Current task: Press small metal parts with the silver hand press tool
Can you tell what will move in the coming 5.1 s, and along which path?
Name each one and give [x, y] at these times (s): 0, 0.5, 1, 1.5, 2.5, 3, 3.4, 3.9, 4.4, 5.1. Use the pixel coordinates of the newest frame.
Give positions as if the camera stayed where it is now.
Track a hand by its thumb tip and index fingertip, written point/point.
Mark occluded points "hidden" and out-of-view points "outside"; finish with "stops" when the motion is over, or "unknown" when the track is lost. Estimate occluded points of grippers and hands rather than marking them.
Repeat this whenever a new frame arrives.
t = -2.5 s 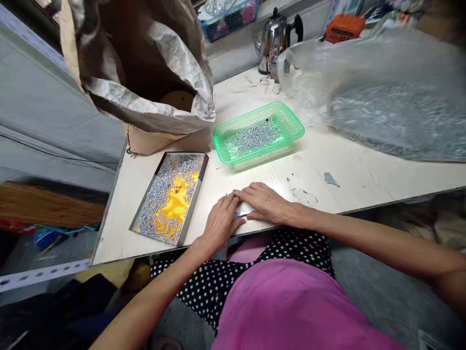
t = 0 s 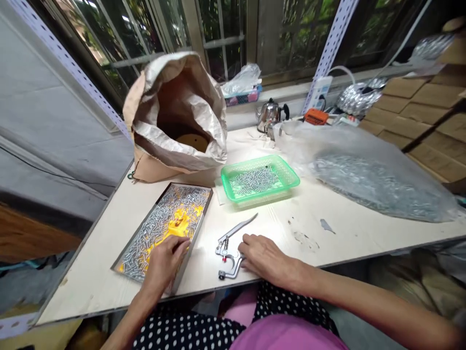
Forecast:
silver hand press tool: [233, 251] [235, 245] [236, 246] [236, 246] [238, 250] [247, 250] [253, 249] [249, 248] [230, 254] [233, 260]
left hand: [190, 242]/[191, 244] [211, 259]/[216, 259] [229, 259]/[223, 266] [229, 263]/[224, 269] [224, 268]/[223, 276] [245, 262]/[246, 235] [253, 260]/[251, 245] [253, 260]/[252, 243] [265, 282]/[265, 262] [230, 261]/[234, 252]
right hand: [244, 262]/[244, 260] [255, 256]/[250, 260] [254, 255]/[250, 261] [256, 256]/[250, 261] [248, 257]/[238, 232] [256, 263]/[244, 230] [261, 257]/[259, 246] [260, 255]/[255, 239] [239, 238]/[237, 237] [219, 212]/[217, 216]

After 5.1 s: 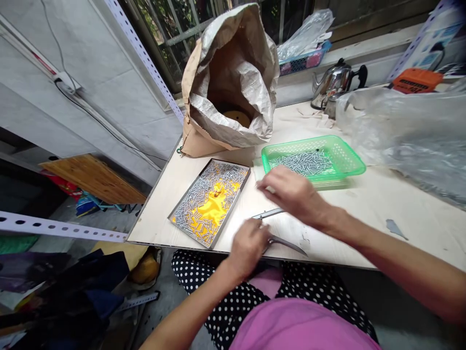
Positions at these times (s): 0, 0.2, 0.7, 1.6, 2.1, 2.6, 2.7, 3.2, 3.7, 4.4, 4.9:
silver hand press tool: [271, 231] [268, 231] [270, 228] [270, 226] [271, 226] [272, 225] [273, 225] [273, 225] [271, 226] [271, 228] [281, 228]
left hand: [265, 232]/[269, 226] [222, 201]/[222, 202] [220, 205]/[219, 208] [246, 228]/[250, 227] [241, 226]/[244, 224] [251, 231]/[247, 234] [258, 234]/[250, 237] [261, 237]/[251, 242] [261, 243]/[253, 244] [265, 243]/[251, 245] [276, 242]/[281, 220]
right hand: [263, 184]/[258, 189] [295, 164]/[288, 157] [287, 243]/[284, 243] [285, 242]/[285, 243] [285, 241]/[285, 243] [286, 241]/[285, 243] [286, 240]/[285, 243] [288, 241]/[285, 243] [289, 242]/[285, 244] [284, 240]/[277, 209] [286, 239]/[279, 210]

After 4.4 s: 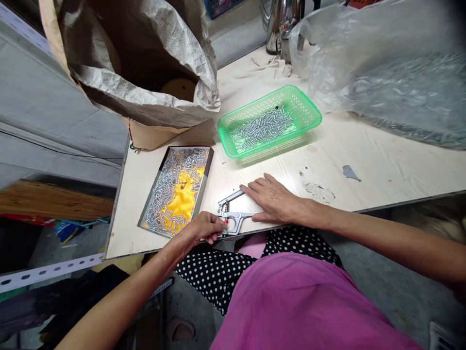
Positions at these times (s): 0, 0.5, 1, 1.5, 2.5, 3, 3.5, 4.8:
silver hand press tool: [237, 211] [245, 209] [253, 205] [244, 200] [232, 211] [230, 214] [237, 203] [240, 208]
left hand: [235, 227]/[222, 232] [246, 222]/[247, 199] [258, 211]/[253, 203] [259, 214]/[257, 196] [172, 203]/[177, 201] [179, 186]/[182, 191] [214, 213]/[210, 215] [240, 226]/[228, 231]
right hand: [253, 216]/[242, 189] [254, 216]/[241, 190] [262, 208]/[263, 204] [260, 202]/[258, 190] [214, 224]/[218, 224] [240, 174]/[244, 178] [261, 209]/[256, 213] [256, 214]/[250, 199]

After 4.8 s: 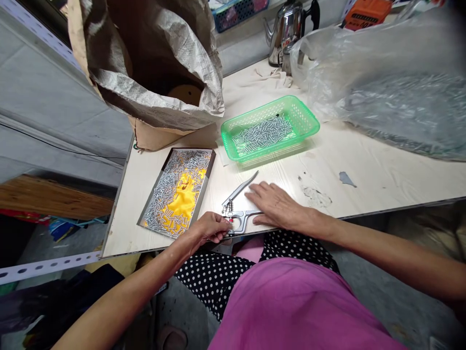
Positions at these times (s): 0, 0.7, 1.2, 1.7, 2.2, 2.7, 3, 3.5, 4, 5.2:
silver hand press tool: [240, 209] [243, 206] [251, 199] [237, 203] [235, 206] [228, 212] [233, 209] [237, 204] [239, 203] [250, 201]
left hand: [239, 227]/[227, 231] [245, 218]/[240, 206] [254, 203]/[251, 198] [273, 234]/[273, 216] [244, 248]/[248, 243] [174, 198]/[177, 201] [185, 200]/[187, 203] [234, 218]/[231, 220] [238, 218]/[230, 227] [253, 211]/[251, 194]
right hand: [255, 216]/[250, 200] [256, 213]/[245, 191] [260, 199]/[261, 202] [259, 180]/[262, 181] [221, 223]/[226, 224] [239, 143]/[238, 140] [248, 215]/[248, 214] [254, 206]/[253, 210] [255, 208]/[253, 210] [260, 207]/[255, 192]

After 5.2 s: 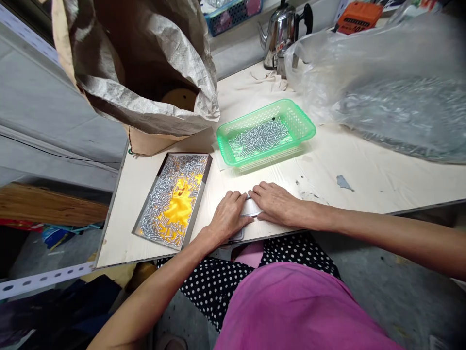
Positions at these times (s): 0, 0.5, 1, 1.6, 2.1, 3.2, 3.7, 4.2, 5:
silver hand press tool: [248, 208] [241, 207] [235, 216] [227, 215] [226, 217] [245, 214] [250, 211] [249, 209] [252, 215]
left hand: [251, 218]/[249, 200] [256, 221]/[257, 207] [279, 280]/[281, 261] [175, 193]/[177, 194] [178, 194]/[181, 195] [237, 247]/[240, 243] [246, 243]/[251, 240] [247, 243]/[253, 241] [254, 249]/[260, 240]
right hand: [258, 213]/[252, 198] [256, 207]/[254, 197] [224, 235]/[228, 234] [218, 233]/[225, 234] [217, 244]/[223, 241] [228, 216]/[230, 218] [232, 216]/[231, 218] [227, 218]/[229, 218] [261, 170]/[260, 173]

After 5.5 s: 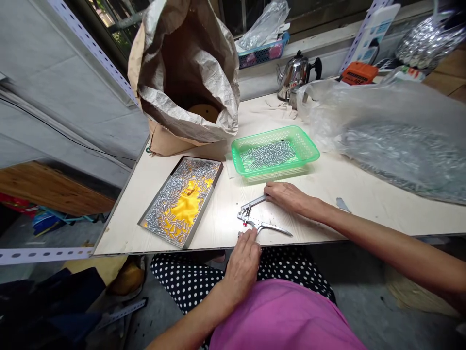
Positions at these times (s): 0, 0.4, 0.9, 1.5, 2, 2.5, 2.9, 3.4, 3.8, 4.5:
silver hand press tool: [256, 219] [254, 216] [255, 215] [253, 218] [253, 220] [254, 221] [265, 218] [261, 215] [249, 217] [246, 219]
left hand: [255, 254]/[263, 249] [243, 223]/[240, 229] [246, 226]/[242, 232] [243, 234]/[241, 239] [243, 235]/[242, 240] [242, 233]/[239, 240] [266, 230]/[268, 208] [265, 220]/[259, 217] [279, 244]/[278, 225] [290, 266]/[281, 238]
right hand: [269, 196]/[269, 198] [272, 228]/[271, 229] [275, 228]/[268, 230] [274, 229]/[266, 232] [273, 235]/[261, 196] [271, 227]/[259, 204] [273, 232]/[261, 200] [269, 215]/[271, 217] [267, 209]/[266, 205] [232, 237]/[237, 236]

